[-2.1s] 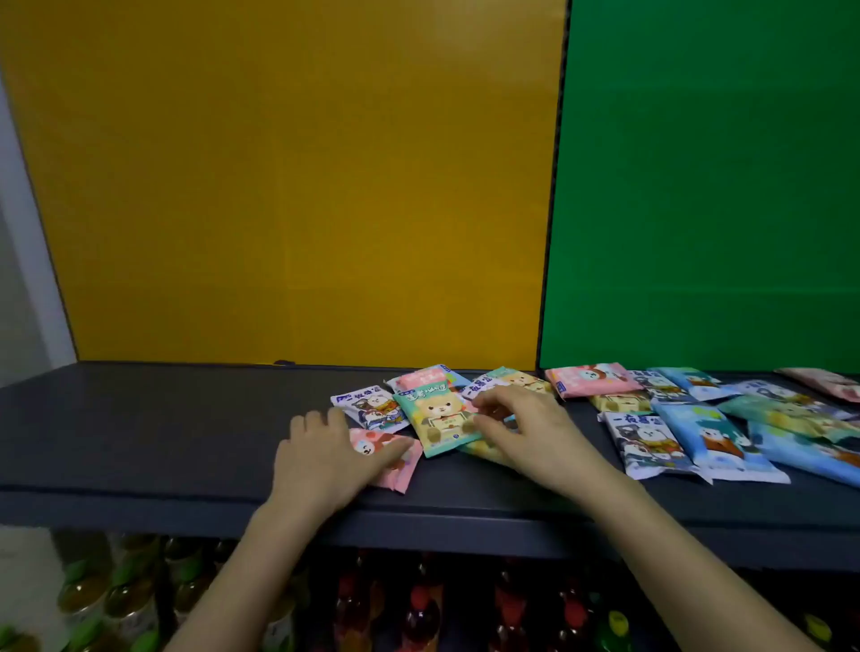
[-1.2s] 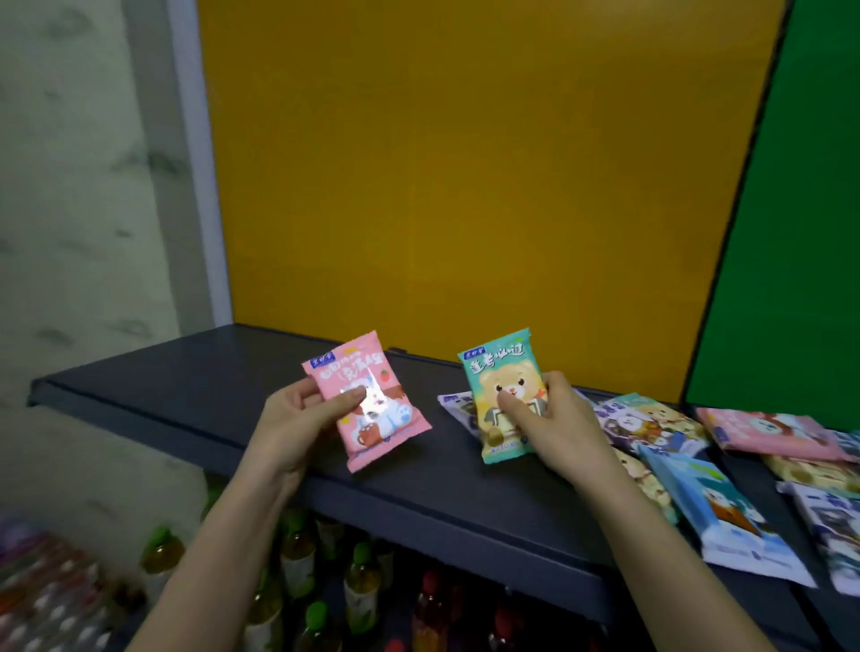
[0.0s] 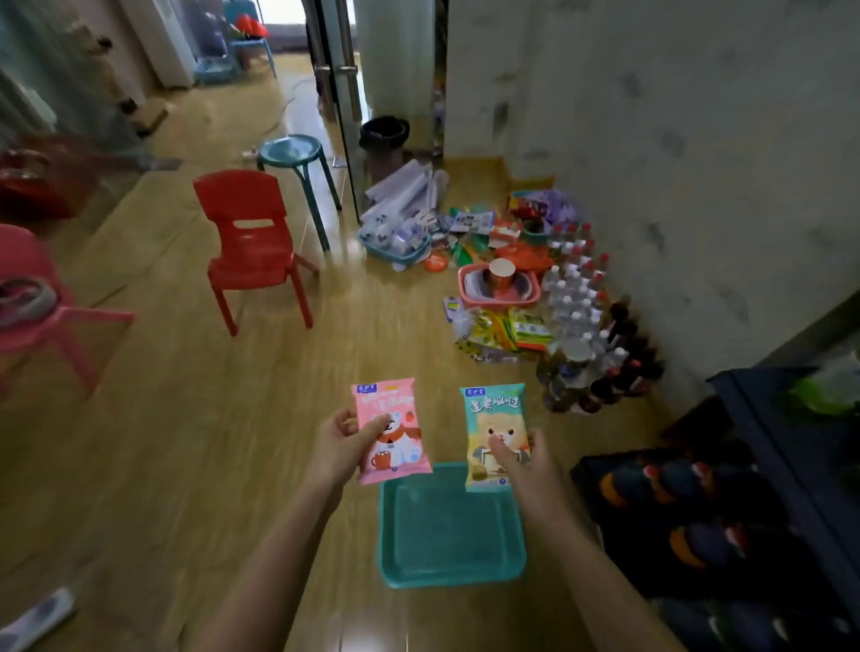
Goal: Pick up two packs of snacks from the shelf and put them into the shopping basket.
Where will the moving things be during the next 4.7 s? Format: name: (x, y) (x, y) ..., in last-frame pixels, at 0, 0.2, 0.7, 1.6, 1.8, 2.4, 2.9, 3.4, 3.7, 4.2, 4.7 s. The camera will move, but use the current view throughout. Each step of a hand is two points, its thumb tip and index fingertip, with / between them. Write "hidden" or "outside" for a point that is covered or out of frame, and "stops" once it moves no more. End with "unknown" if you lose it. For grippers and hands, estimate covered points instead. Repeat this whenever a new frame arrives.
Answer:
pink snack pack with white bear: (391, 430) (392, 466) (401, 506) (410, 508) stops
green snack pack with tan bear: (494, 436) (466, 464) (448, 500) (431, 504) stops
left hand: (388, 418)/(380, 417) (389, 455)/(382, 456) (398, 499)/(395, 496) (402, 489)/(403, 485) (402, 455)/(401, 452) (650, 162)/(626, 167) unknown
right hand: (490, 437)/(500, 438) (459, 465)/(466, 464) (449, 502)/(451, 501) (444, 501)/(445, 491) (467, 467)/(466, 455) outside unknown

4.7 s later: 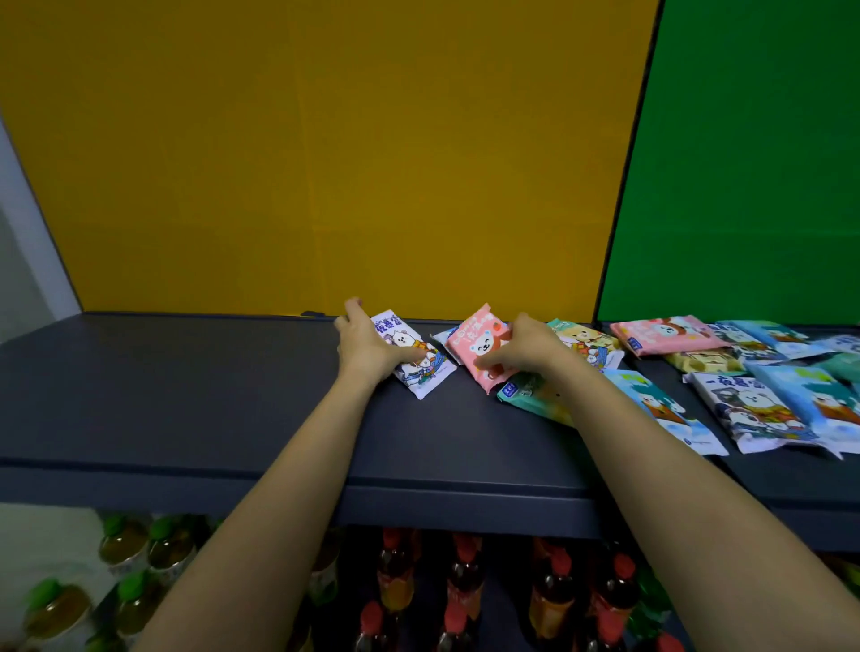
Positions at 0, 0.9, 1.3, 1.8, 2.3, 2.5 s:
lavender cartoon snack pack: (411, 354) hidden hidden hidden outside outside
pink snack pack with white bear: (482, 345) outside hidden outside outside outside
right hand: (474, 359)/(507, 334) outside unknown

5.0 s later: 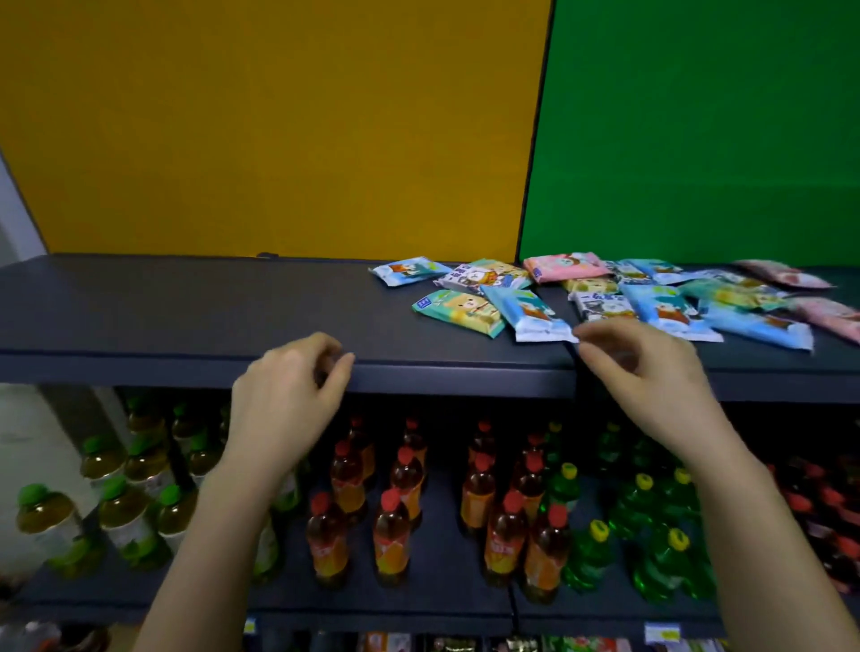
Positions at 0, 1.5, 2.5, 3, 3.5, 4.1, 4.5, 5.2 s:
green snack pack with tan bear: (460, 311) (296, 325) outside outside outside outside stops
blue cartoon snack pack: (528, 313) (504, 310) outside outside outside outside stops
left hand: (353, 349)/(344, 349) (261, 318)/(261, 305) unknown
right hand: (578, 347)/(568, 337) (487, 298)/(499, 286) outside outside outside outside outside outside/(290, 620)

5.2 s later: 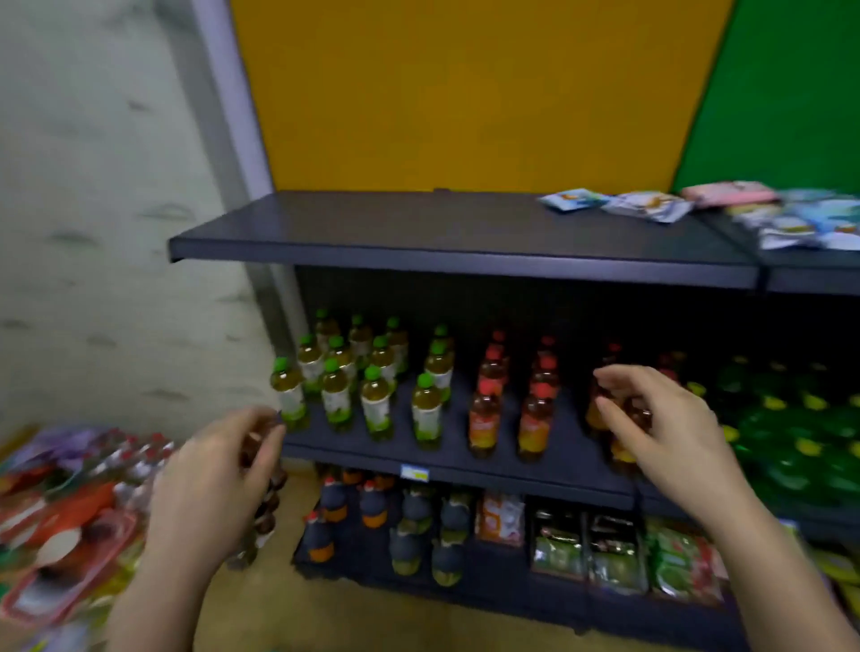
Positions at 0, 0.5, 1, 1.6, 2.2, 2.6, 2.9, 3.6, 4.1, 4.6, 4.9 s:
blue cartoon snack pack: (574, 199) (574, 199) (574, 199) (588, 194) (575, 201) (566, 194) (497, 341) outside outside outside outside
lavender cartoon snack pack: (646, 206) (646, 206) (646, 206) (642, 199) (651, 203) (726, 199) (639, 293) (221, 590) outside outside outside
left hand: (283, 432)/(278, 424) (654, 322)/(643, 312) (686, 253)/(675, 250) (585, 183)/(565, 180) (591, 205)/(563, 205) (569, 190)/(569, 197) (477, 340)/(482, 346) outside outside outside outside
right hand: (597, 405)/(590, 375) outside outside (638, 197)/(653, 193) (635, 203)/(658, 207) (720, 188)/(716, 187) (628, 286)/(626, 286) (222, 590)/(230, 577) outside outside outside

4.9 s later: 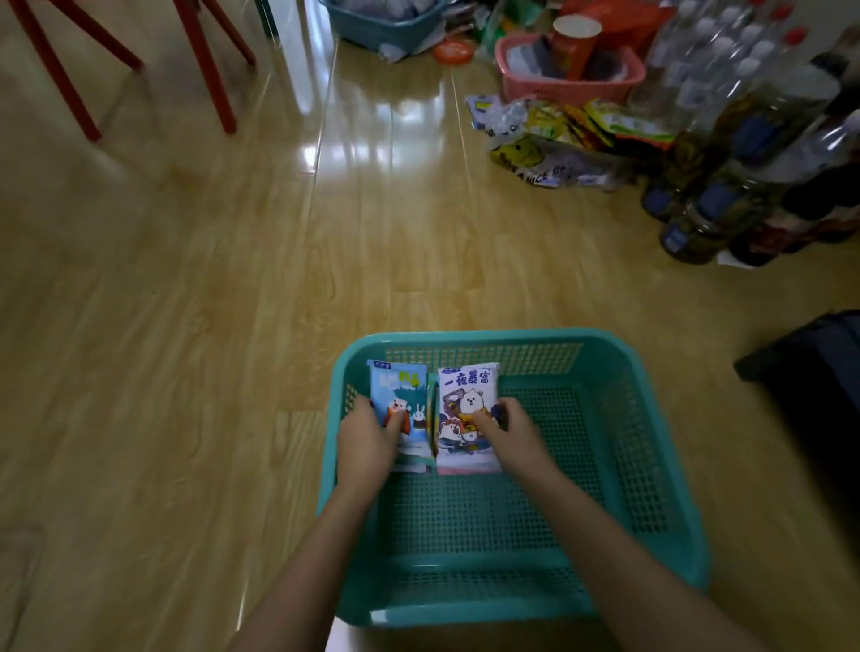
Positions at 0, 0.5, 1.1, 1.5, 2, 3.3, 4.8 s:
left hand: (401, 407)/(381, 416) (378, 386)/(380, 378) unknown
right hand: (474, 409)/(480, 412) (505, 392)/(507, 392) unknown

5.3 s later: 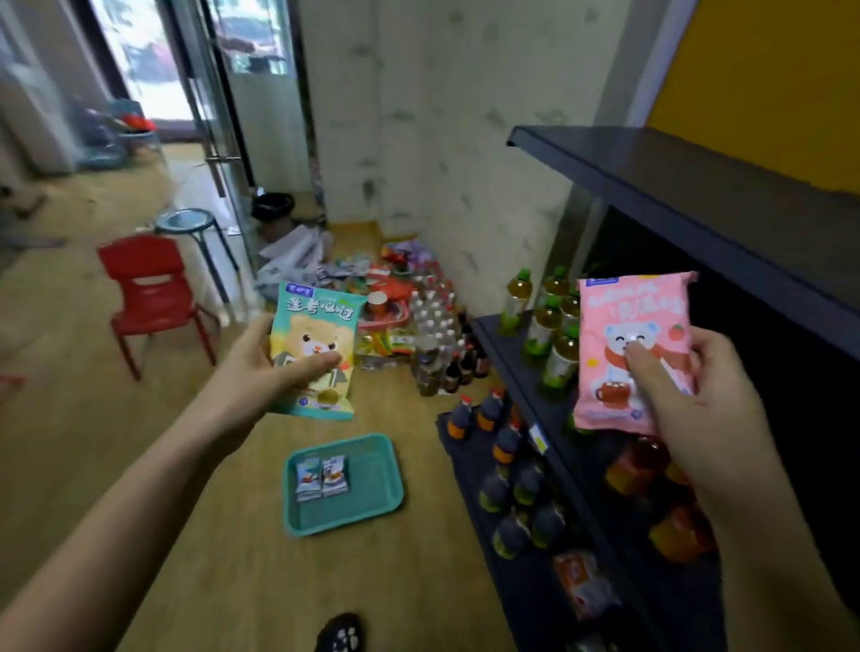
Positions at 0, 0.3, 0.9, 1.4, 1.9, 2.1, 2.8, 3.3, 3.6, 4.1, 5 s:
green snack pack with tan bear: (314, 350) (187, 309) (258, 389) (302, 462) (306, 470) (306, 470) (300, 457) (300, 457) hidden hidden hidden
pink snack pack with white bear: (634, 352) (361, 291) (312, 383) (331, 462) (330, 468) (331, 469) (330, 457) (330, 457) (330, 457) hidden hidden
left hand: (337, 359)/(319, 326) (213, 326)/(197, 313) (260, 397)/(260, 397) (302, 463)/(299, 466) (306, 470)/(298, 474) (303, 468)/(296, 474) (266, 286)/(261, 291) (317, 258)/(311, 260) (430, 281)/(425, 278) (769, 560)/(751, 541) unknown
right hand: (633, 338)/(653, 323) (368, 290)/(382, 285) (320, 385)/(321, 385) (334, 462)/(336, 461) (333, 467)/(338, 465) (335, 466)/(343, 465) (400, 284)/(402, 280) (484, 331)/(494, 322) (625, 491)/(649, 469) unknown

